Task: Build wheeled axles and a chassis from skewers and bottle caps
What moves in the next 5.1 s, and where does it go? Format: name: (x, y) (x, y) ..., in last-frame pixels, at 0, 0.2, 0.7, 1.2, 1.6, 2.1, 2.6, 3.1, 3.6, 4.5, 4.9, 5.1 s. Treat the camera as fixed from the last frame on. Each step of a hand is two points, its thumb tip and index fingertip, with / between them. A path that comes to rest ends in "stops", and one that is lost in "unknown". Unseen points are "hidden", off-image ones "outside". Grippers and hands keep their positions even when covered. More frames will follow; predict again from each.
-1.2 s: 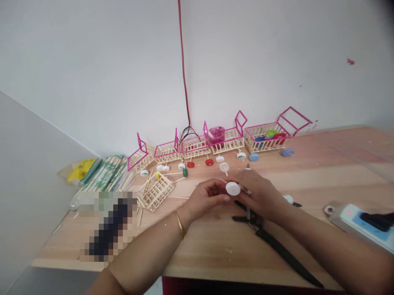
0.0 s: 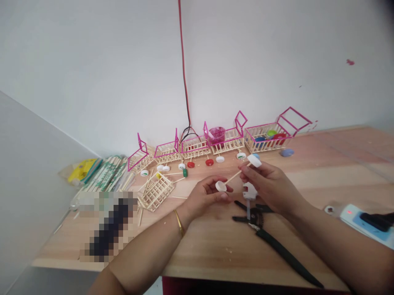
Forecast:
skewer axle with two white bottle caps: (237, 175) (235, 173) (228, 170) (224, 169) stops
left hand: (228, 197)/(227, 181) (219, 183)/(222, 177) (212, 177)/(210, 169) (210, 174)/(206, 164) (209, 173)/(205, 164) (209, 173)/(205, 165) (206, 171)/(207, 168) stops
right hand: (243, 167)/(241, 172) (243, 167)/(241, 171) (249, 161)/(240, 154) (241, 166)/(236, 158) (239, 169)/(235, 161) (239, 169)/(235, 161) (240, 166)/(238, 159) (241, 165)/(238, 161) (240, 166)/(237, 162) (240, 167)/(238, 159) stops

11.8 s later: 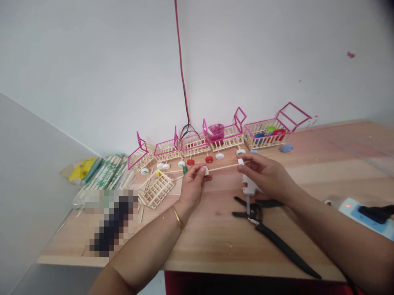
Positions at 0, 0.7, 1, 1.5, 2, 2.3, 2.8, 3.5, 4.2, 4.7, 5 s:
skewer axle with two white bottle caps: (223, 167) (224, 167) (233, 169) (232, 175) (231, 178) (235, 172) (236, 174) (234, 175) (236, 170) (232, 173) (231, 175)
left hand: (205, 168)/(205, 166) (207, 169)/(206, 167) (215, 174)/(214, 171) (210, 171)/(210, 170) (213, 174)/(214, 176) (227, 188)/(223, 176) (228, 189)/(228, 181) (232, 194)/(227, 197) (238, 257)/(228, 228) (218, 203)/(215, 200) (228, 187)/(228, 177)
right hand: (238, 166)/(237, 158) (238, 166)/(236, 156) (236, 169)/(232, 165) (233, 178)/(230, 179) (231, 181)/(229, 184) (232, 178)/(232, 181) (232, 179)/(231, 181) (232, 181)/(233, 182) (234, 175)/(235, 177) (232, 179)/(232, 182) (231, 182)/(232, 184)

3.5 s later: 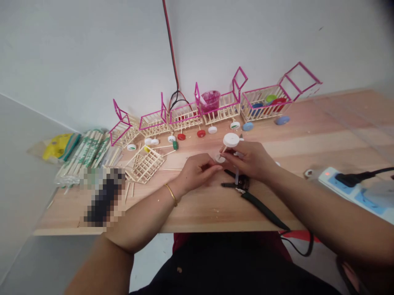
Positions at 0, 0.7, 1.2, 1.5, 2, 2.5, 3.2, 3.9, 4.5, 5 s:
skewer axle with two white bottle caps: (225, 149) (228, 144) (224, 147) (222, 149) (218, 155) (221, 154) (224, 151) (234, 134) (224, 138) (222, 136)
unpainted skewer basket frame: (145, 165) (145, 165) (145, 165) (145, 165) (145, 165) (145, 165) (132, 169) (186, 154) (198, 151) (217, 151)
left hand: (222, 168)/(217, 170) (223, 220)/(216, 197) (208, 177)/(205, 174) (218, 162)/(219, 151) (218, 164)/(218, 158) (217, 167)/(217, 160) (166, 162)/(163, 155) (171, 145)/(175, 139) (177, 137)/(187, 138) (188, 145)/(194, 143)
right hand: (223, 155)/(223, 156) (226, 150)/(226, 151) (223, 153)/(223, 156) (222, 156)/(223, 158) (218, 162)/(219, 164) (219, 161)/(218, 164) (222, 158)/(220, 159) (235, 142)/(227, 137) (231, 144)/(230, 143) (232, 141)/(229, 139)

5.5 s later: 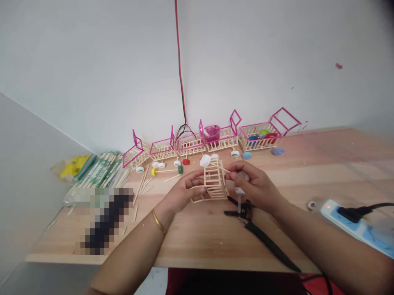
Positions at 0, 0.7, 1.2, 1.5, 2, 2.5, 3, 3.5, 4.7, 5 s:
skewer axle with two white bottle caps: (224, 170) (224, 166) (227, 166) (224, 168) (223, 168) (227, 169) (230, 168) (228, 169) (235, 168) (234, 177)
unpainted skewer basket frame: (211, 179) (206, 177) (209, 179) (210, 176) (189, 176) (149, 179) (142, 178) (138, 181) stops
pair of short wooden sticks: (175, 195) (175, 195) (175, 195) (175, 195) (175, 195) (175, 195) (175, 195) (175, 195) (213, 179) (219, 182)
left hand: (206, 191)/(209, 172) (195, 177)/(197, 165) (195, 175)/(192, 166) (208, 189)/(206, 171) (190, 180)/(189, 168) (145, 196)/(152, 190) (139, 194)/(143, 189) (173, 192)/(179, 181) (215, 183)/(212, 183) (220, 188)/(219, 188)
right hand: (231, 174)/(228, 171) (230, 171)/(226, 168) (227, 176)/(223, 173) (227, 178)/(222, 175) (227, 176)/(226, 174) (229, 175)/(227, 174) (229, 175)/(228, 175) (230, 177)/(227, 175) (230, 175)/(226, 174) (224, 181)/(221, 180)

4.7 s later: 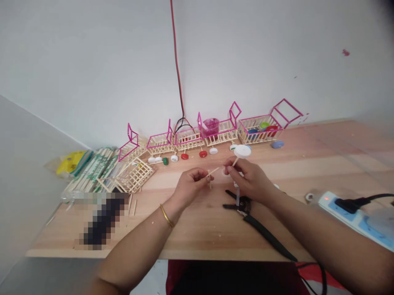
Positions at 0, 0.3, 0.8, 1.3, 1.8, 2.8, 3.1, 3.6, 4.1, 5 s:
skewer axle with two white bottle caps: (235, 161) (232, 170) (241, 181) (237, 183) (233, 184) (231, 170) (221, 176) (214, 180) (202, 183) (202, 183)
pair of short wooden sticks: (212, 173) (216, 175) (219, 176) (219, 178) (216, 179) (203, 172) (198, 169) (198, 173) (202, 176) (206, 180)
left hand: (214, 176)/(211, 177) (219, 182)/(218, 182) (221, 183)/(216, 175) (218, 185)/(221, 180) (219, 185)/(223, 183) (211, 175)/(210, 179) (208, 171)/(204, 173) (208, 173)/(206, 174) (214, 181)/(210, 181) (218, 185)/(214, 185)
right hand: (230, 169)/(226, 168) (223, 175)/(220, 173) (224, 175)/(219, 172) (222, 180)/(218, 181) (222, 181)/(217, 181) (225, 175)/(225, 173) (223, 180)/(221, 171) (218, 184)/(216, 173) (218, 188)/(213, 165) (217, 193)/(212, 171)

